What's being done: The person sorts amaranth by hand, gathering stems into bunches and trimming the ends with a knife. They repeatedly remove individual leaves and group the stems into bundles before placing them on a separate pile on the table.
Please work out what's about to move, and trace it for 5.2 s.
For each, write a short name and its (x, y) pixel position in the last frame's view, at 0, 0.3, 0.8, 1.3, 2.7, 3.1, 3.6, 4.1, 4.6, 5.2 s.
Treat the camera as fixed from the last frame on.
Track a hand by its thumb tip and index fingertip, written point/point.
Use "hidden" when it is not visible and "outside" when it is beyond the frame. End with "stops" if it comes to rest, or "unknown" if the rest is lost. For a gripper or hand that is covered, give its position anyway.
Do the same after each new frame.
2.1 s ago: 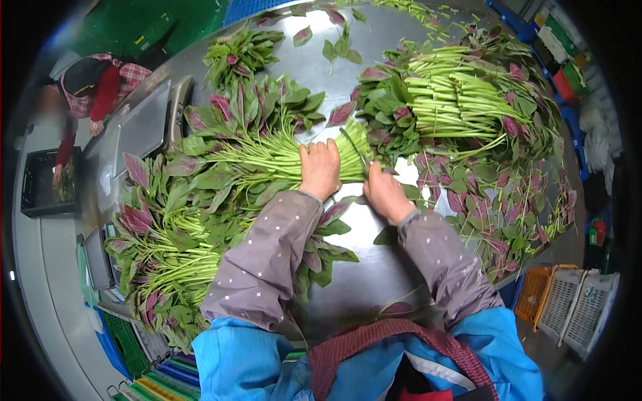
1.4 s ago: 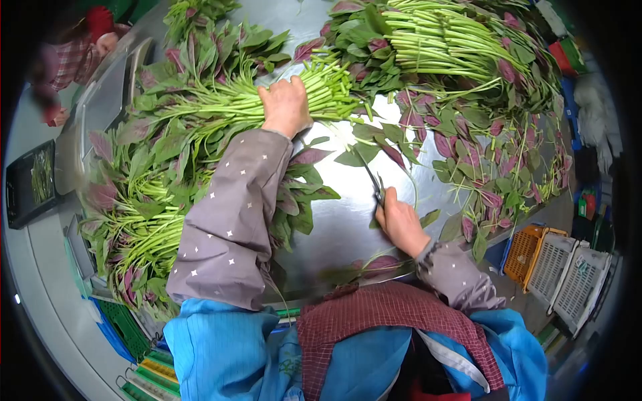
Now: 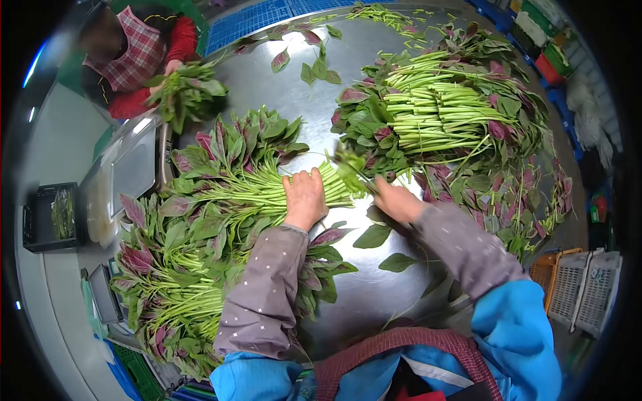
small knife with wooden handle: (365, 184) (474, 233) (407, 293) hidden (483, 239) (483, 239) (483, 239) (483, 239) (483, 239) hidden
large bunch of amaranth: (256, 190) (258, 183) (257, 96) stops
bunch of long-stemmed amaranth: hidden hidden hidden hidden (486, 47) (453, 49) (451, 35) (463, 20) (572, 73) (479, 249)
heap of loose leaves and stem scraps: (497, 206) (502, 211) (501, 232) (543, 207) hidden hidden hidden hidden (561, 177) (561, 177)
left hand: (318, 201)/(313, 171) (342, 208)/(322, 156) (424, 231)/(433, 203) (515, 224)/(506, 209) (459, 240)/(460, 236) (457, 228)/(457, 227) (457, 227)/(456, 226) (457, 227)/(456, 226) (454, 212)/(436, 199) (499, 217)/(483, 189)
right hand: (379, 199)/(381, 186) (469, 249)/(475, 240) (415, 304)/(419, 294) (497, 258)/(498, 250) (469, 50)/(466, 43) (445, 63)/(432, 54) (456, 49)/(447, 42) (464, 27)/(461, 14) unknown

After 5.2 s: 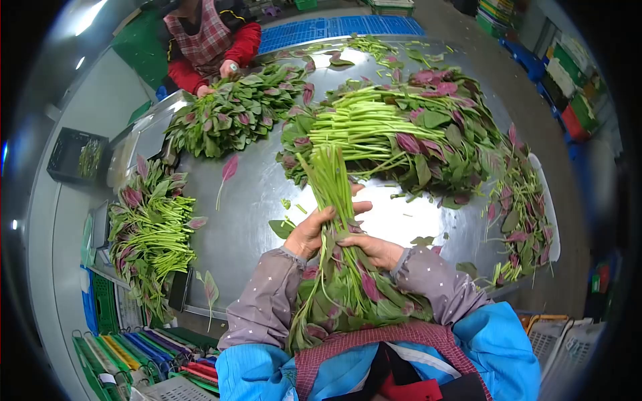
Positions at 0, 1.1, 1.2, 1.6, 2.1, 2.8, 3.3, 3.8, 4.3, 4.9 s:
small knife with wooden handle: hidden (369, 233) (374, 232) (415, 238) (422, 214) stops
bunch of long-stemmed amaranth: (339, 246) (357, 260) (358, 260) (353, 260) (353, 231) (357, 224) (351, 225) (303, 243) (316, 247) (324, 251)
left hand: (334, 207)/(357, 190) (382, 252)/(378, 248) (384, 255)/(382, 247) (379, 244)/(371, 231) (355, 155)/(348, 152) (366, 262)/(348, 232) (359, 255)/(350, 234) (282, 262)/(278, 225) (301, 274)/(304, 230) (306, 260)/(329, 228)
right hand: (335, 238)/(324, 240) (395, 239)/(398, 234) (397, 237)/(399, 233) (416, 237)/(417, 230) (363, 265)/(353, 221) (361, 228)/(360, 208) (398, 221)/(371, 204) (403, 234)/(398, 226) (364, 251)/(363, 234) (381, 217)/(394, 184)

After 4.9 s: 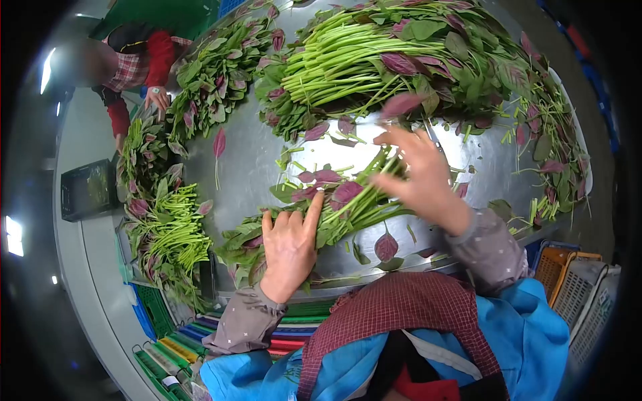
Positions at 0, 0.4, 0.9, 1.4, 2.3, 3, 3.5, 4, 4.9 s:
bunch of long-stemmed amaranth: (321, 219) (325, 223) (315, 242) (303, 246) (301, 227) (296, 226) (304, 218) (299, 223) (288, 224)
left hand: (305, 232)/(320, 191) (299, 238)/(319, 203) (298, 253)/(325, 227) (277, 258)/(280, 227) (281, 262)/(275, 221) (296, 264)/(294, 232) (299, 264)/(299, 229) (295, 260)/(297, 228) (252, 224)/(272, 189)
right hand: (378, 169)/(384, 124) (397, 145)/(398, 130) (406, 165)/(409, 158) (433, 176)/(426, 176) (339, 190)/(342, 176) (384, 175)/(375, 176) (313, 228)/(309, 214) (325, 226)/(315, 201) (343, 282)/(339, 271)

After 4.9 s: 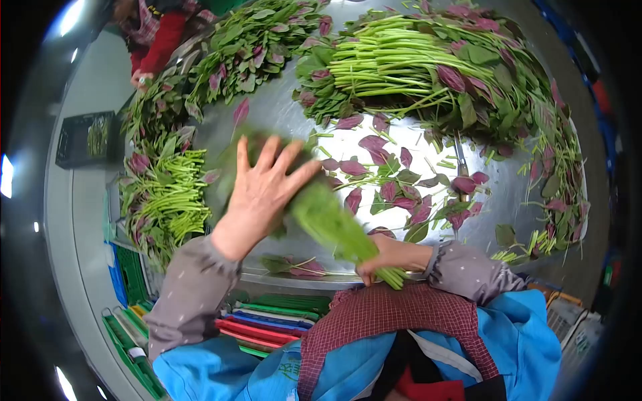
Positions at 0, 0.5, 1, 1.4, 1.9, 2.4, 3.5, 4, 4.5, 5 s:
bunch of long-stemmed amaranth: (316, 206) (341, 190) (344, 211) (325, 159) (313, 138) (341, 192) (341, 197) (341, 191) (348, 188) (352, 191)
left hand: (278, 198)/(313, 164) (360, 235)/(376, 233) (360, 255)/(373, 251) (283, 231)/(286, 232) (263, 211)/(271, 217) (351, 241)/(362, 246) (385, 246)/(387, 230) (392, 246)/(389, 239) (395, 247)/(390, 239) (395, 252)/(387, 235)
right hand: (359, 276)/(352, 265) (361, 256)/(358, 248) (383, 253)/(378, 252) (450, 200)/(450, 193) (434, 159)/(433, 166) (367, 239)/(364, 240) (377, 232)/(378, 225) (358, 221)/(358, 206) (364, 222)/(361, 209) (372, 226)/(373, 220)

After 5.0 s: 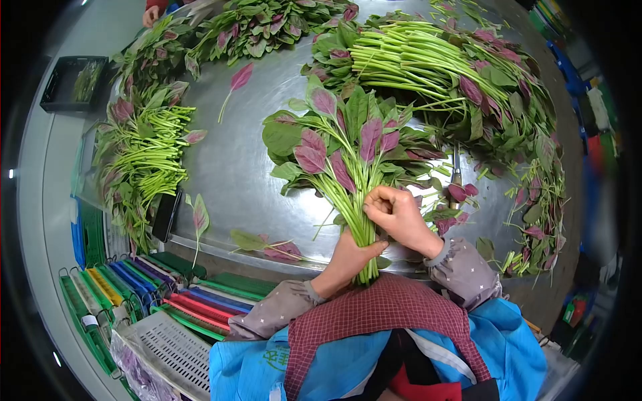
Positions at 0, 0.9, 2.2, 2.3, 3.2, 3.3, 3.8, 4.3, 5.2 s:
bunch of long-stemmed amaranth: (349, 175) (354, 175) (340, 173) (339, 173) (342, 177) (341, 177) (305, 129) (390, 188) (367, 174)
left hand: (384, 246)/(377, 227) (382, 246)/(381, 230) (362, 236)/(370, 225) (362, 235)/(369, 225) (368, 238)/(374, 227) (367, 236)/(373, 226) (345, 215)/(339, 213) (354, 240)/(344, 224) (383, 234)/(383, 232)
right hand: (368, 214)/(369, 209) (383, 238)/(384, 228) (375, 218)/(378, 215) (378, 215)/(380, 210) (398, 171)/(405, 173) (386, 201)/(394, 207) (374, 240)/(371, 195) (367, 229)/(353, 225) (367, 218)/(371, 208)

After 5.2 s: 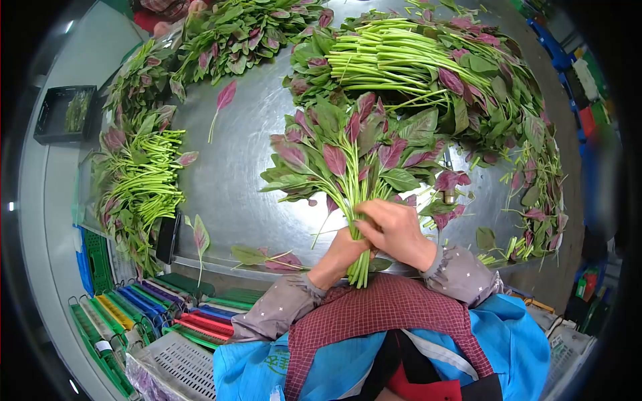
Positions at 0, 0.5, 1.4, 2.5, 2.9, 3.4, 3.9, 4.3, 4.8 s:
left hand: (378, 236)/(378, 234) (384, 243)/(380, 232) (385, 247)/(369, 223) (388, 247)/(370, 222) (387, 246)/(371, 219) (387, 245)/(371, 219) (377, 245)/(377, 229) (377, 241)/(380, 236) (382, 249)/(382, 235)
right hand: (358, 223)/(362, 212) (351, 199)/(351, 190) (352, 201)/(358, 200) (357, 192)/(363, 192) (351, 195)/(357, 187) (350, 191)/(356, 186) (366, 244)/(364, 232) (425, 230)/(423, 213) (374, 236)/(378, 224)

